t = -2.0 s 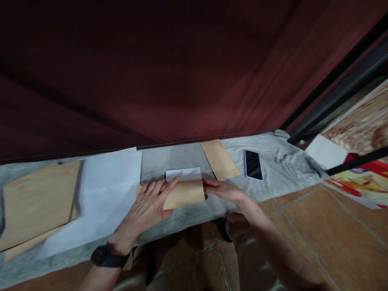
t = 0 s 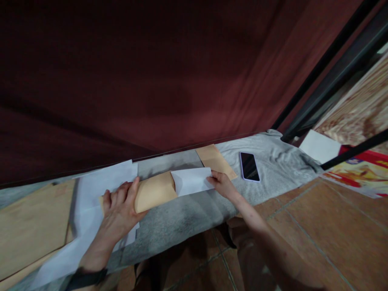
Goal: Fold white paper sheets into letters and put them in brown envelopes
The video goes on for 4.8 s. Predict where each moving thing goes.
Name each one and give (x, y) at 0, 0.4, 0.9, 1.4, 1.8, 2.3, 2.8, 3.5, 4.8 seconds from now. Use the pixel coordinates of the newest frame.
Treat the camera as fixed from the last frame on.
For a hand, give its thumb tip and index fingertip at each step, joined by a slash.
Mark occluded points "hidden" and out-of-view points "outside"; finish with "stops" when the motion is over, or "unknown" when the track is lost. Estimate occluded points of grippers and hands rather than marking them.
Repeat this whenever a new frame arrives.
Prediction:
brown envelope: (141, 196) (144, 196) (158, 195) (166, 192) (173, 190) (173, 190) (175, 183) (174, 176) (180, 190)
folded white letter: (193, 180) (191, 183) (192, 185) (195, 182) (196, 179) (197, 181) (201, 175) hidden hidden
left hand: (146, 204)/(136, 180) (148, 204)/(141, 180) (162, 204)/(153, 178) (173, 204)/(163, 176) (179, 204)/(169, 175) (179, 201)/(170, 175) (180, 199)/(167, 173) unknown
right hand: (208, 179)/(208, 184) (207, 181)/(208, 186) (202, 180)/(205, 187) (197, 182)/(201, 191) (196, 185)/(201, 194) (198, 185)/(200, 184) (200, 182)/(202, 182) (193, 194)/(193, 188) (187, 205)/(185, 191)

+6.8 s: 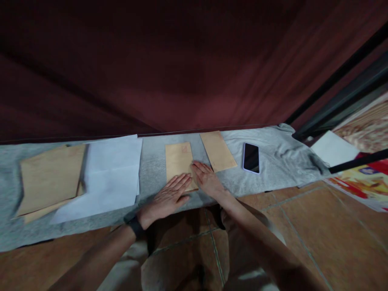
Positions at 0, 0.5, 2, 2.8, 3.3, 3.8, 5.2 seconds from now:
left hand: (188, 197)/(193, 180) (185, 201)/(189, 188) (173, 189)/(170, 177) (172, 188)/(168, 178) (179, 183)/(169, 166) (181, 181)/(178, 171) (186, 156)/(188, 146)
right hand: (197, 177)/(190, 167) (184, 183)/(180, 173) (183, 208)/(183, 185) (181, 198)/(179, 183) (186, 187)/(180, 175) (189, 176)/(181, 175) (192, 188)/(184, 185)

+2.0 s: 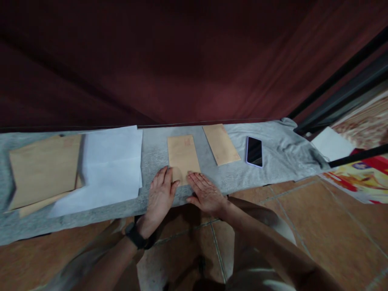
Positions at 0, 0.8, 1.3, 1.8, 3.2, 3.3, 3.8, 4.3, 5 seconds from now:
left hand: (177, 182)/(172, 169) (175, 181)/(171, 170) (184, 175)/(173, 158) (186, 173)/(182, 164) (189, 148)/(190, 139) (189, 152)/(191, 142) (191, 179)/(196, 164) (195, 199)/(197, 182) (190, 204)/(190, 181)
right hand: (187, 200)/(187, 178) (184, 191)/(182, 176) (190, 180)/(184, 167) (194, 169)/(184, 167) (196, 180)/(187, 177) (196, 180)/(187, 177) (200, 177)/(192, 179) (189, 172)/(184, 168) (185, 175)/(181, 164)

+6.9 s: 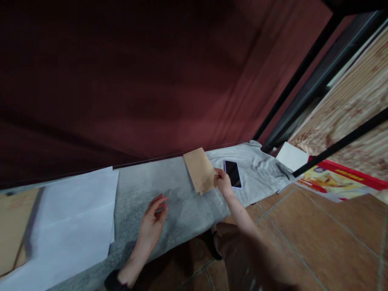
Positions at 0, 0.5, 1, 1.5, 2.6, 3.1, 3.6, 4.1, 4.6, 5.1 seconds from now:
white paper sheet: (74, 221) (74, 221) (66, 229) (65, 229) (128, 211) (156, 208) stops
left hand: (167, 206)/(167, 200) (142, 206)/(143, 197) (115, 221)/(98, 213) (102, 234)/(109, 228) (154, 216)/(155, 205) (130, 217)/(122, 200) (131, 217)/(130, 207) (165, 207)/(165, 193) (154, 207)/(152, 192) (136, 207)/(130, 195)
right hand: (215, 176)/(212, 170) (218, 178)/(214, 171) (198, 190)/(195, 177) (197, 189)/(195, 177) (163, 201)/(161, 203) (181, 190)/(180, 192) (183, 191)/(179, 188) (172, 194)/(170, 184) (168, 204)/(171, 188) (177, 201)/(179, 188)

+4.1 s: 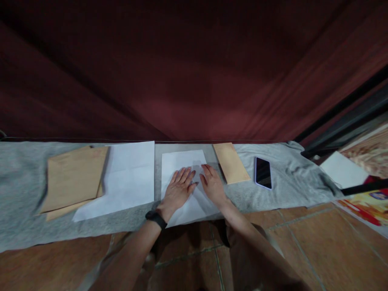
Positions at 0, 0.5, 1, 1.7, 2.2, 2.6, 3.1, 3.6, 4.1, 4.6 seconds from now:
white paper sheet: (187, 184) (187, 184) (187, 184) (188, 178) (191, 178) (191, 179) (190, 179) (190, 180) (189, 183) (191, 191)
left hand: (194, 185)/(195, 173) (185, 182)/(184, 169) (170, 178)/(166, 167) (172, 169)/(173, 160) (192, 189)/(187, 174) (183, 192)/(176, 176) (192, 206)/(191, 187) (180, 219)/(187, 197) (173, 210)/(181, 208) (169, 207)/(176, 203)
right hand: (202, 176)/(201, 166) (197, 183)/(200, 170) (204, 183)/(207, 172) (194, 188)/(194, 176) (200, 187)/(201, 175) (207, 190)/(209, 176) (202, 201)/(201, 184) (210, 207)/(207, 188) (216, 208)/(205, 197) (215, 206)/(204, 201)

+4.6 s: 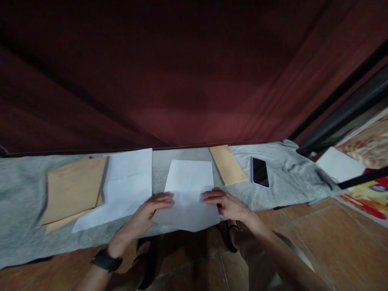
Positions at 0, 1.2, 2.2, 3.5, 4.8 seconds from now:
white paper sheet: (188, 195) (187, 179) stops
left hand: (167, 212)/(174, 208) (166, 182)/(165, 187) (167, 184)/(166, 180) (178, 181)/(174, 169) (175, 180)/(169, 169)
right hand: (213, 208)/(202, 204) (210, 182)/(211, 183) (189, 186)/(191, 173) (195, 180)/(200, 169) (196, 179)/(201, 167)

